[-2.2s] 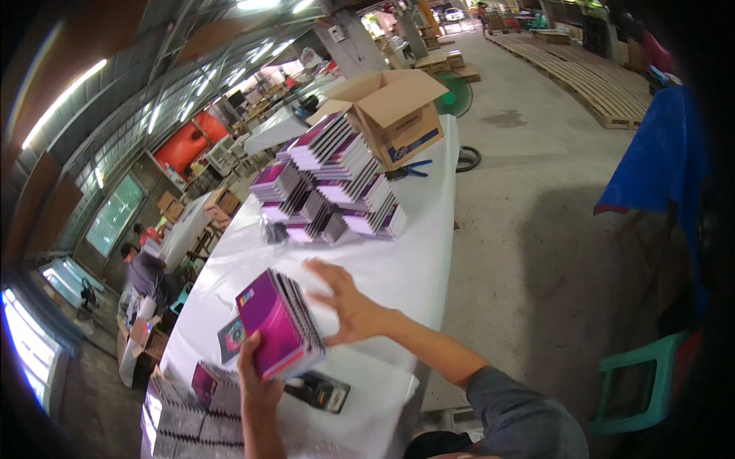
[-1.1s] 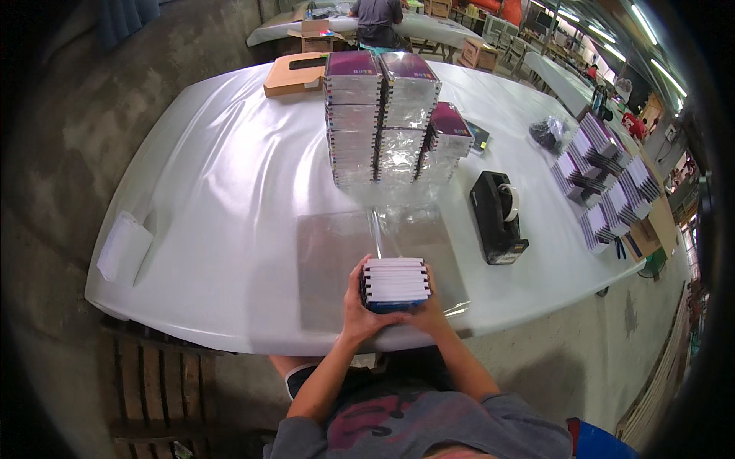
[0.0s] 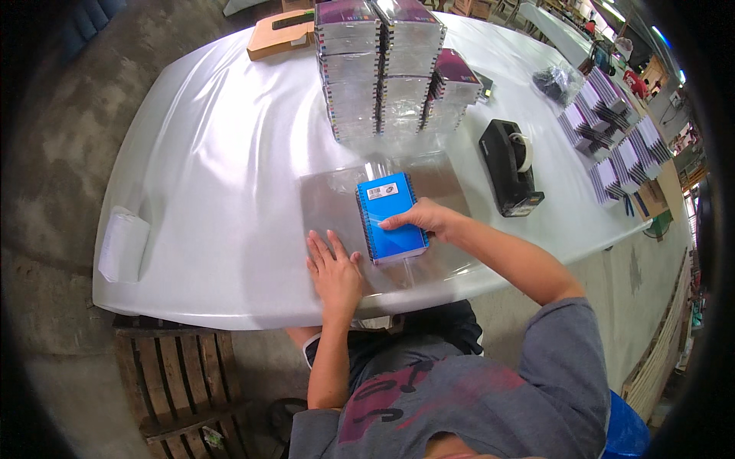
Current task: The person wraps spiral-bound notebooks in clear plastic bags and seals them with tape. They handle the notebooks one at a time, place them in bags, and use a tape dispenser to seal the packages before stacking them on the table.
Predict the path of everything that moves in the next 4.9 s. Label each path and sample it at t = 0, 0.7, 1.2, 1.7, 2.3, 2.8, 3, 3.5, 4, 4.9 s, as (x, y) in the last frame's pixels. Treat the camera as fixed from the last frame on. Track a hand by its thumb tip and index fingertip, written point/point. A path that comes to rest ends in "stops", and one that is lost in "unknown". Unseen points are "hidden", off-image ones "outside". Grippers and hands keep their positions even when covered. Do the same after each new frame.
bundle of spiral notebooks with blue and magenta covers: (390, 218) (387, 217) (390, 216) (389, 217) (383, 213) (378, 207) (377, 208) (377, 213) (384, 215) (375, 214)
clear plastic wrapping sheet: (385, 227) (383, 224) (379, 224) (388, 224) (390, 221) (397, 218) (397, 217) (394, 218) (403, 221) (393, 236)
left hand: (355, 253)/(329, 233) (346, 241)/(330, 212) (324, 231)/(311, 214) (338, 223)/(326, 187) (357, 250)/(336, 195) (395, 241)/(357, 175) (396, 239)/(356, 165) (376, 243)/(374, 207) (380, 244)/(372, 206) (367, 241)/(388, 180)
right hand: (383, 227)/(384, 216) (379, 227)/(379, 214) (381, 226)/(381, 214) (381, 226)/(380, 213) (375, 221)/(375, 210) (371, 216)/(405, 184) (372, 211)/(405, 181) (384, 208)/(405, 184) (433, 262)/(450, 235) (383, 206)/(388, 206)

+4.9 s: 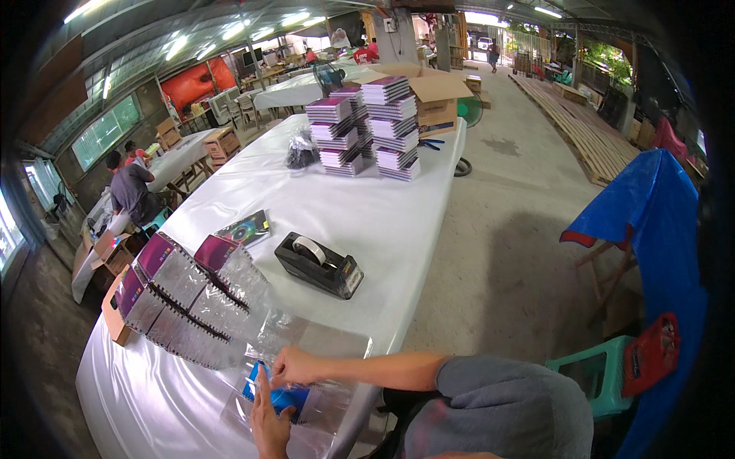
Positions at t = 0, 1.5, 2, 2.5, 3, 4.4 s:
clear plastic wrapping sheet: (299, 396) (294, 392) (303, 376) (278, 385) (285, 388) (285, 394)
left hand: (294, 411)/(258, 368) (290, 411)/(275, 375) (283, 410)/(265, 384) (295, 412)/(269, 389) (304, 409)/(277, 390) (287, 396)/(241, 384)
right hand: (276, 384)/(279, 379) (278, 366)/(277, 358) (305, 330)/(294, 325) (229, 374)/(212, 365) (297, 387)/(265, 405) (293, 394)/(242, 393)

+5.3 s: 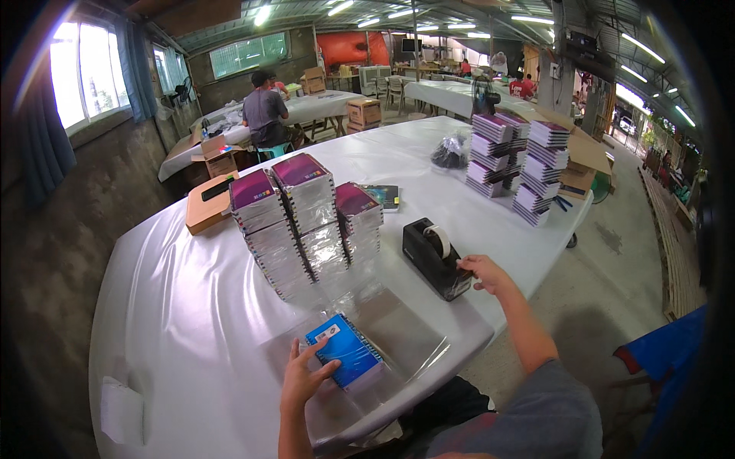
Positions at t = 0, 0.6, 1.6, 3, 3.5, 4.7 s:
left hand: (335, 367)/(320, 343) (333, 368)/(318, 345) (342, 365)/(318, 334) (349, 383)/(343, 365) (341, 391)/(337, 370) (343, 401)/(340, 364)
right hand: (456, 262)/(456, 270) (472, 280)/(472, 283) (331, 349)/(322, 297) (377, 376)/(368, 331) (372, 369)/(348, 363) (453, 268)/(459, 257)

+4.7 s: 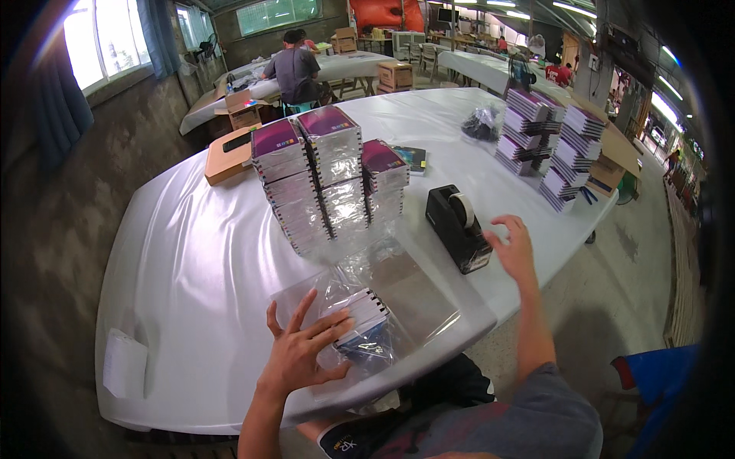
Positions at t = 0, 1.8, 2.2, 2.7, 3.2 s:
left hand: (348, 364)/(351, 325) (329, 374)/(352, 332) (364, 331)/(362, 321) (340, 311)/(327, 287) (318, 270)/(319, 252)
right hand: (476, 240)/(484, 230) (356, 309)/(324, 248) (386, 331)/(373, 317) (358, 311)/(351, 271) (356, 314)/(342, 283)

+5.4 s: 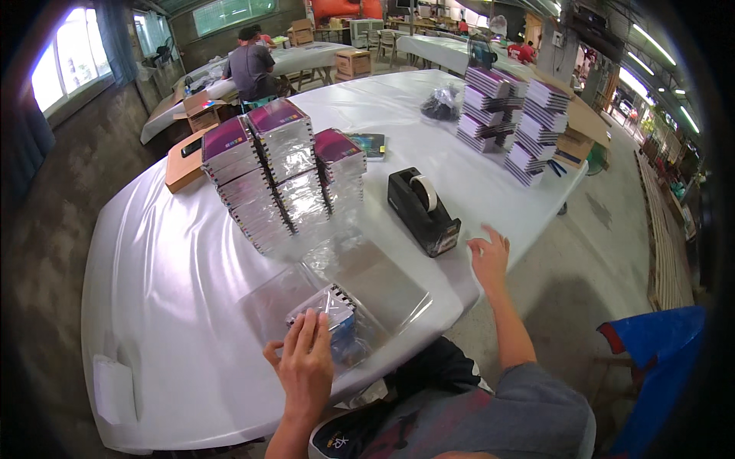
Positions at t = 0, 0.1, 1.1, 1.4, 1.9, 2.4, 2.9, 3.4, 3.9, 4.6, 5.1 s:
bundle of spiral notebooks with blue and magenta covers: (326, 320) (325, 320) (318, 315) (324, 315) (308, 325) (294, 322) (298, 329) (335, 319) (335, 319) (335, 319) (334, 310)
clear plastic wrapping sheet: (328, 322) (327, 322) (321, 315) (326, 315) (322, 318) (293, 316) (297, 325) (325, 317) (325, 317) (325, 317) (328, 308)
left hand: (319, 340)/(321, 320) (320, 339)/(321, 321) (328, 340)/(318, 312) (345, 330)/(322, 288) (289, 317)/(248, 294) (309, 354)/(312, 324) (333, 344)/(303, 317) (257, 333)/(215, 303) (253, 326)/(241, 288) (247, 329)/(222, 306) (306, 356)/(291, 332)
right hand: (466, 243)/(467, 233) (468, 243)/(468, 237) (333, 322)/(336, 340) (337, 333)/(347, 341) (462, 305)/(446, 274) (493, 309)/(506, 258) (441, 301)/(443, 191) (320, 303)/(307, 259) (309, 288)/(286, 250) (325, 284)/(318, 244) (339, 345)/(320, 321)

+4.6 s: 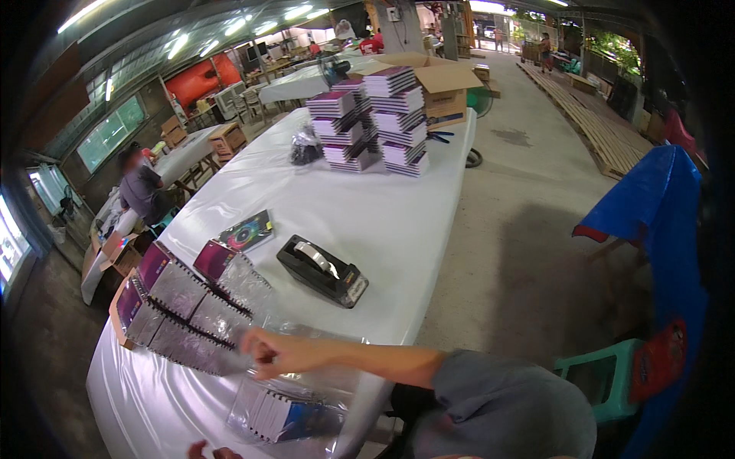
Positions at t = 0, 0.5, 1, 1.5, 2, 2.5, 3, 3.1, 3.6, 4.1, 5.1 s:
bundle of spiral notebooks with blue and magenta covers: (281, 417) (281, 409) (269, 422) (270, 421) (280, 417) (290, 414) (288, 417) (287, 415) (286, 414) (285, 414) (266, 428)
left hand: (235, 447)/(206, 438) (297, 445)/(270, 435) (309, 448)/(251, 442) (313, 440)/(289, 412) (311, 450)/(285, 420) (307, 449)/(284, 412) (303, 450)/(283, 414) (303, 448)/(283, 412) (305, 449)/(287, 413) (317, 450)/(302, 406) (310, 414)/(297, 402)
right hand: (265, 391)/(244, 358) (312, 428)/(282, 418) (336, 421)/(287, 424) (334, 418)/(301, 431) (251, 408)/(240, 407) (363, 268)/(371, 260) (338, 272)/(346, 273) (339, 269)/(343, 272) (370, 271)/(370, 268) (297, 370)/(253, 329) (298, 401)/(280, 400)

